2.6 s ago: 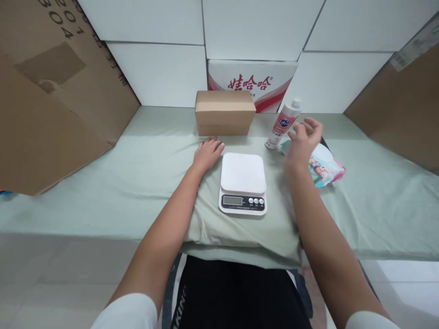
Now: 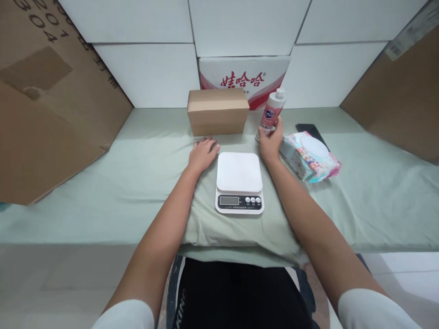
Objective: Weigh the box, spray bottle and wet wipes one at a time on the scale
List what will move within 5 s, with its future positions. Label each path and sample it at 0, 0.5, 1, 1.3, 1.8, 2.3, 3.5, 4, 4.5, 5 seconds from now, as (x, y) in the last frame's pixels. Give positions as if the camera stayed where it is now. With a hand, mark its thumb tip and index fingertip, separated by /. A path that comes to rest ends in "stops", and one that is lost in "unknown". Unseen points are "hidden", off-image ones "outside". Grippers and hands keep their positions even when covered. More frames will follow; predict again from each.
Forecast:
small brown cardboard box: (218, 111) (218, 111) (218, 111) (218, 111) (217, 114) (239, 145) (218, 105) (215, 112) stops
pink and white spray bottle: hidden (271, 113) (275, 105) (275, 105) (275, 105) (275, 105) (275, 105) (275, 105) (269, 112) (283, 107)
left hand: (218, 146)/(218, 143) (218, 146)/(218, 143) (199, 136)/(193, 128) (204, 132)/(192, 122) (197, 139)/(191, 122) (196, 175)/(184, 158) (187, 125)/(182, 111) (196, 132)/(189, 119) (218, 149)/(224, 139) (214, 141)/(219, 139)

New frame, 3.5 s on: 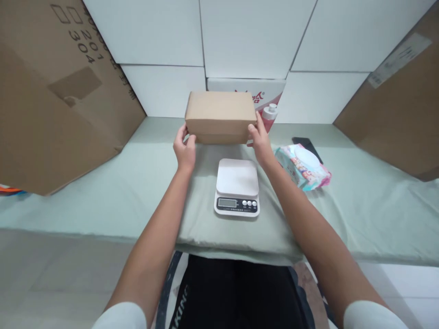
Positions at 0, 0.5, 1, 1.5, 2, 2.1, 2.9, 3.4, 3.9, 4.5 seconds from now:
pink and white spray bottle: (268, 118) (268, 118) (265, 125) (273, 121) (245, 153) (245, 152) (270, 136) (269, 137) (267, 130) (267, 130)
colorful pack of wet wipes: (303, 167) (303, 167) (303, 167) (303, 167) (303, 167) (303, 167) (303, 167) (303, 167) (303, 167) (284, 173)
left hand: (194, 133)/(190, 121) (200, 140)/(195, 128) (219, 156)/(225, 147) (216, 148)/(221, 147) (215, 147)/(218, 147) stops

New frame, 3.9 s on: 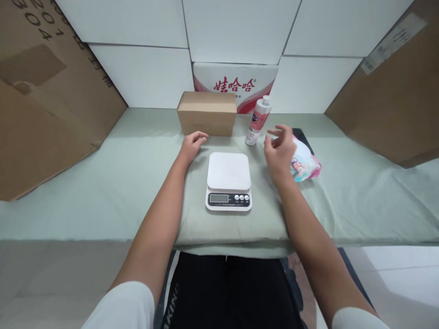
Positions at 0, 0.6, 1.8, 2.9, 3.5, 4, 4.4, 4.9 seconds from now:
pink and white spray bottle: (259, 121) (259, 121) (259, 121) (259, 121) (259, 121) (259, 121) (259, 121) (266, 112)
colorful pack of wet wipes: (300, 160) (276, 166) (233, 165) (294, 165) stops
right hand: (267, 139)/(274, 128) (265, 165)/(266, 143) (255, 167)/(250, 140) (295, 175)/(307, 154) (303, 147)/(314, 142) (282, 135)/(290, 127) (251, 126)/(255, 118) (248, 124)/(257, 119)

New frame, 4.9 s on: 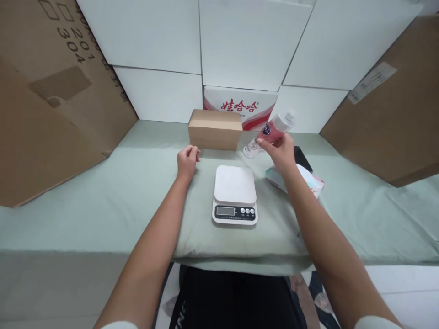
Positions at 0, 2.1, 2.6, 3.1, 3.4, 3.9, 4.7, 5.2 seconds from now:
small brown cardboard box: (215, 130) (215, 130) (218, 131) (238, 154) (242, 167) (242, 169) (223, 136) (223, 132)
left hand: (196, 148)/(199, 155) (198, 145)/(194, 141) (198, 140)/(191, 132) (196, 182)/(197, 158) (200, 190)/(199, 168) (199, 196)/(194, 172) (198, 140)/(197, 136) (206, 147)/(207, 148)

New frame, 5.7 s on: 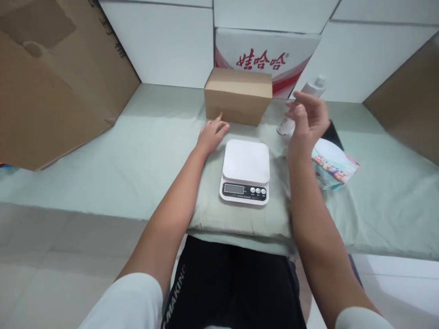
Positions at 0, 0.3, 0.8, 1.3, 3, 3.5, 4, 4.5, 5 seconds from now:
pink and white spray bottle: (304, 102) (304, 102) (303, 105) (268, 121) (287, 99) stops
colorful pack of wet wipes: (329, 164) (329, 164) (329, 164) (329, 164) (329, 164) (313, 161) (311, 158) (249, 153) (249, 154)
left hand: (228, 127)/(229, 128) (224, 124)/(224, 133) (221, 122)/(219, 135) (221, 122)/(218, 135) (217, 119)/(217, 133) stops
right hand: (299, 105)/(294, 99) (299, 118)/(320, 106) (286, 116)/(297, 109) (250, 144)/(258, 128) (278, 107)/(296, 93) (306, 170)/(325, 138) (302, 162)/(303, 128) (251, 164)/(228, 133) (252, 174)/(243, 129)

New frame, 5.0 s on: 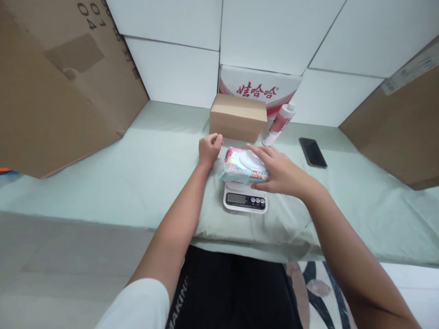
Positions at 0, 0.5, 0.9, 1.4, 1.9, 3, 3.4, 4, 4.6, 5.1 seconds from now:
small brown cardboard box: (238, 118) (238, 118) (238, 118) (238, 118) (238, 118) (238, 118) (238, 118) (238, 118) (245, 100) (258, 155)
pink and white spray bottle: (279, 124) (279, 124) (279, 124) (279, 124) (274, 132) (261, 151) (289, 124) (288, 117) stops
colorful pack of wet wipes: (250, 167) (254, 168) (313, 173) (318, 175) stops
left hand: (221, 135)/(220, 147) (237, 155)/(240, 144) (307, 149)/(297, 143) (358, 234)/(349, 227) (290, 309)/(286, 301) (287, 310)/(281, 300) (291, 305)/(282, 297) (313, 184)/(296, 192) (215, 89)/(214, 96) (219, 169)/(213, 157)
right hand: (253, 185)/(245, 146) (255, 183)/(265, 150) (307, 185)/(328, 162) unknown

